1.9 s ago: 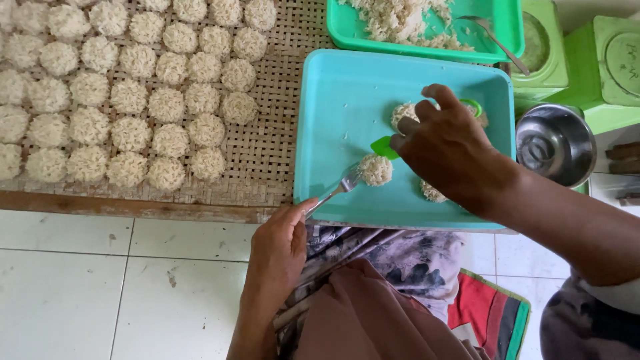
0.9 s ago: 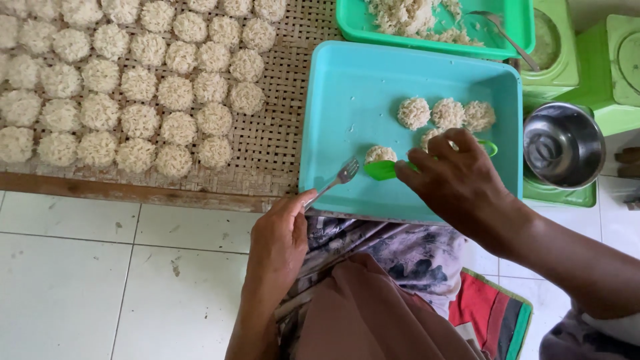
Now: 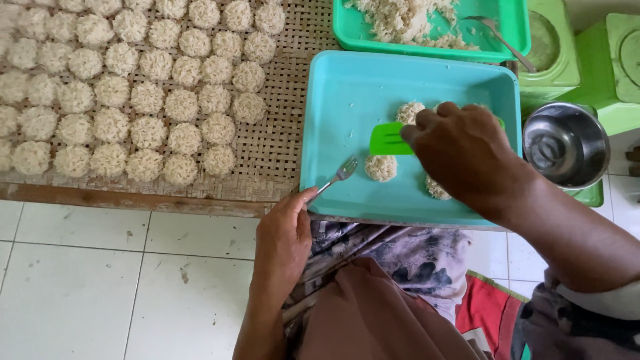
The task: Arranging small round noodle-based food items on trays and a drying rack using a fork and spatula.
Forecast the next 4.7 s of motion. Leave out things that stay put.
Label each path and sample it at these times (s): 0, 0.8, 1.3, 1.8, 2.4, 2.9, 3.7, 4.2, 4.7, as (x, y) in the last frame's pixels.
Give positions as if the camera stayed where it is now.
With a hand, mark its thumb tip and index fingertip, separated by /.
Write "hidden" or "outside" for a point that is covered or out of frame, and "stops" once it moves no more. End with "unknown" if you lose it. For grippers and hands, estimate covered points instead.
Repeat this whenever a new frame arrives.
metal fork: (333, 180) (341, 180) (346, 181) (346, 184) (218, 172) (205, 175) (248, 156) (224, 192) (223, 188)
green plastic spatula: (393, 139) (412, 154) (436, 152) (415, 161) (307, 112) (284, 115) (284, 100) (268, 107) (272, 117)
round noodle patty: (381, 167) (381, 167) (381, 167) (382, 168) (275, 128) (263, 131) stops
left hand: (303, 214)/(314, 190) (310, 214)/(320, 190) (314, 212)/(324, 191) (314, 216)/(326, 193) (200, 216)/(203, 187) (188, 205)/(199, 180) (242, 191)/(239, 161) (207, 228)/(212, 204) (207, 227)/(211, 200)
right hand: (426, 137)/(423, 134) (454, 163)/(437, 159) (463, 141)/(454, 141) (436, 152)/(421, 151) (326, 97)/(313, 96) (295, 97)/(290, 107) (304, 75)/(295, 83) (285, 81)/(281, 93) (302, 96)/(283, 98)

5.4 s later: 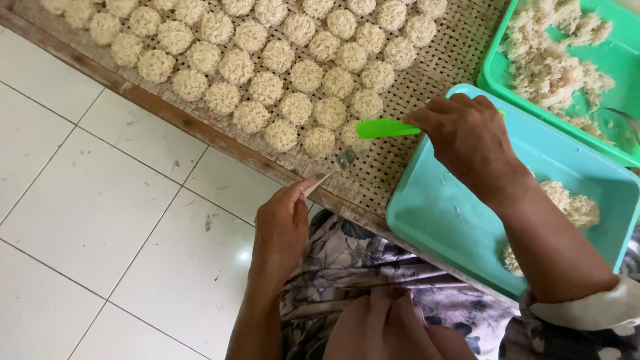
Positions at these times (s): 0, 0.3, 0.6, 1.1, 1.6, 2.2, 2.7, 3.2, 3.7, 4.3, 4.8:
metal fork: (330, 173) (330, 171) (319, 168) (363, 169) (438, 184) (462, 198) (459, 196) (459, 197) (494, 188) (465, 175) (473, 185)
green plastic spatula: (390, 128) (373, 133) (396, 140) (584, 151) (509, 246) (521, 230) (528, 203) (509, 220) (575, 188) (548, 165) (560, 154)
round noodle patty: (520, 183) (520, 183) (520, 183) (520, 183) (520, 183) (520, 183) (537, 184) (549, 171) (559, 178) (577, 190) (577, 190)
left hand: (300, 197)/(317, 179) (297, 197)/(315, 179) (295, 188)/(309, 171) (328, 202)/(344, 174) (397, 212)/(416, 188) (425, 211)/(445, 198) (421, 211)/(441, 197) (420, 213)/(441, 199) (458, 204)/(474, 187) (425, 196)/(442, 176) (433, 203)/(452, 184)
right hand: (422, 115)/(413, 124) (406, 117)/(398, 131) (435, 127)/(419, 138) (632, 185)/(631, 163) (548, 284)/(527, 257) (534, 279)/(526, 252) (526, 240)/(529, 218) (536, 257)/(526, 235) (600, 226)/(593, 200) (605, 174)/(571, 170) (623, 180)/(587, 158)

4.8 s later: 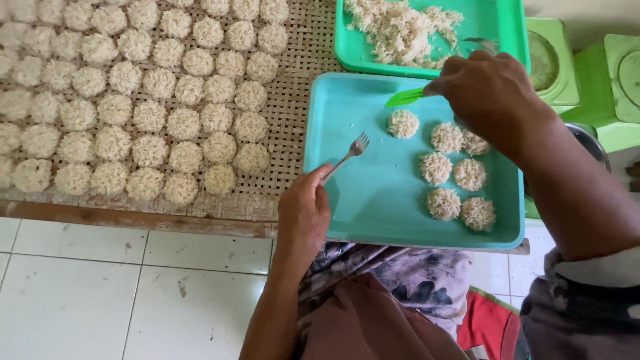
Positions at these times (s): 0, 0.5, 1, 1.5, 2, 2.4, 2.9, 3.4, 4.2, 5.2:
metal fork: (346, 158) (351, 155) (354, 153) (360, 152) (362, 159) (352, 166) (211, 218) (232, 219) (196, 238) (223, 248)
green plastic spatula: (408, 97) (428, 118) (440, 125) (457, 112) (440, 126) (423, 135) (312, 150) (270, 166) (285, 167) (258, 201)
round noodle patty: (403, 124) (403, 124) (403, 124) (403, 124) (405, 141) (395, 149) (287, 174) (249, 193) (262, 189) (262, 189)
left hand: (320, 190)/(329, 166) (325, 186)/(332, 162) (328, 182)/(336, 161) (334, 181)/(343, 160) (336, 187)/(347, 166) (330, 200)/(338, 174) (191, 266)/(194, 237) (219, 272)/(214, 236) (176, 286)/(179, 259) (201, 291)/(210, 266)
right hand: (462, 98)/(429, 92) (480, 125)/(443, 114) (482, 133)/(457, 120) (493, 113)/(478, 106) (470, 107)/(460, 107) (444, 115)/(429, 118) (337, 132)/(316, 133) (273, 140)/(275, 148) (327, 145)/(308, 144) (304, 195)/(272, 184)

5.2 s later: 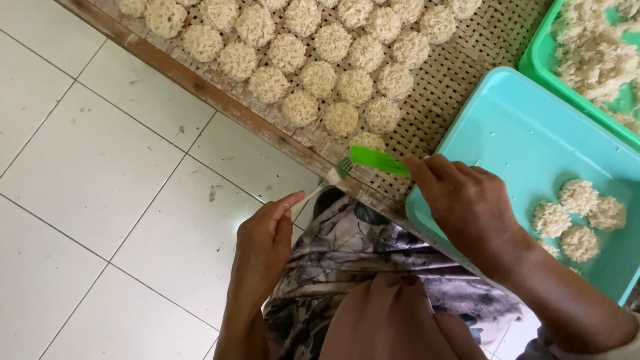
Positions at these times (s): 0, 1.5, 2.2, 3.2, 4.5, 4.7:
metal fork: (324, 186) (323, 177) (438, 189) (498, 217) (506, 250) (506, 250)
green plastic spatula: (382, 161) (411, 147) outside (607, 277) (611, 291) (628, 292)
left hand: (288, 214)/(302, 194) (285, 207)/(298, 190) (395, 217)/(405, 186) (450, 231)/(469, 214) (457, 256)/(487, 243) (458, 256)/(487, 243)
right hand: (432, 180)/(410, 152) (463, 172)/(441, 150) outside outside outside outside

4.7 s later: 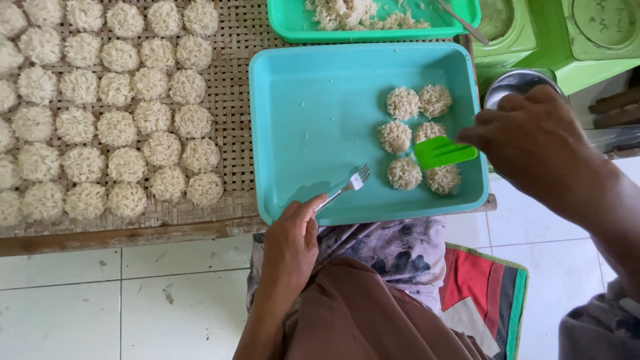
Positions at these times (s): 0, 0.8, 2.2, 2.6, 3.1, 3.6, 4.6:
metal fork: (342, 190) (340, 189) (324, 202) (324, 201) (322, 203) (326, 203) (323, 182)
green plastic spatula: (446, 152) (416, 166) (377, 165) (405, 158) (380, 164) (389, 170) (390, 178)
round noodle patty: (404, 173) (380, 187) (367, 185) stops
left hand: (312, 223)/(323, 196) (310, 222)/(321, 197) (293, 236)/(301, 213) (293, 235)/(303, 211) (289, 237)/(300, 213) (298, 236)/(306, 213) (295, 213)/(304, 192)
right hand: (492, 141)/(467, 134) (466, 159)/(441, 151) (425, 169)/(400, 153) (458, 171)/(449, 163) (420, 163)/(403, 148) (434, 168)/(414, 157) (439, 178)/(416, 166)

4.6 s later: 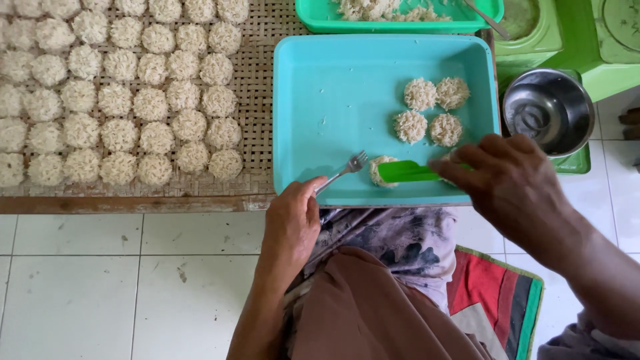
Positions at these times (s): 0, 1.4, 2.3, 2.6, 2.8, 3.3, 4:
metal fork: (342, 172) (340, 180) outside outside outside outside outside
green plastic spatula: (409, 172) (431, 168) outside outside outside outside outside
round noodle patty: (384, 171) (385, 174) outside outside outside outside outside
left hand: (313, 200)/(323, 180) (308, 210)/(321, 190) outside outside outside outside outside
right hand: (459, 174)/(436, 160) (468, 164)/(449, 155) outside outside outside outside outside

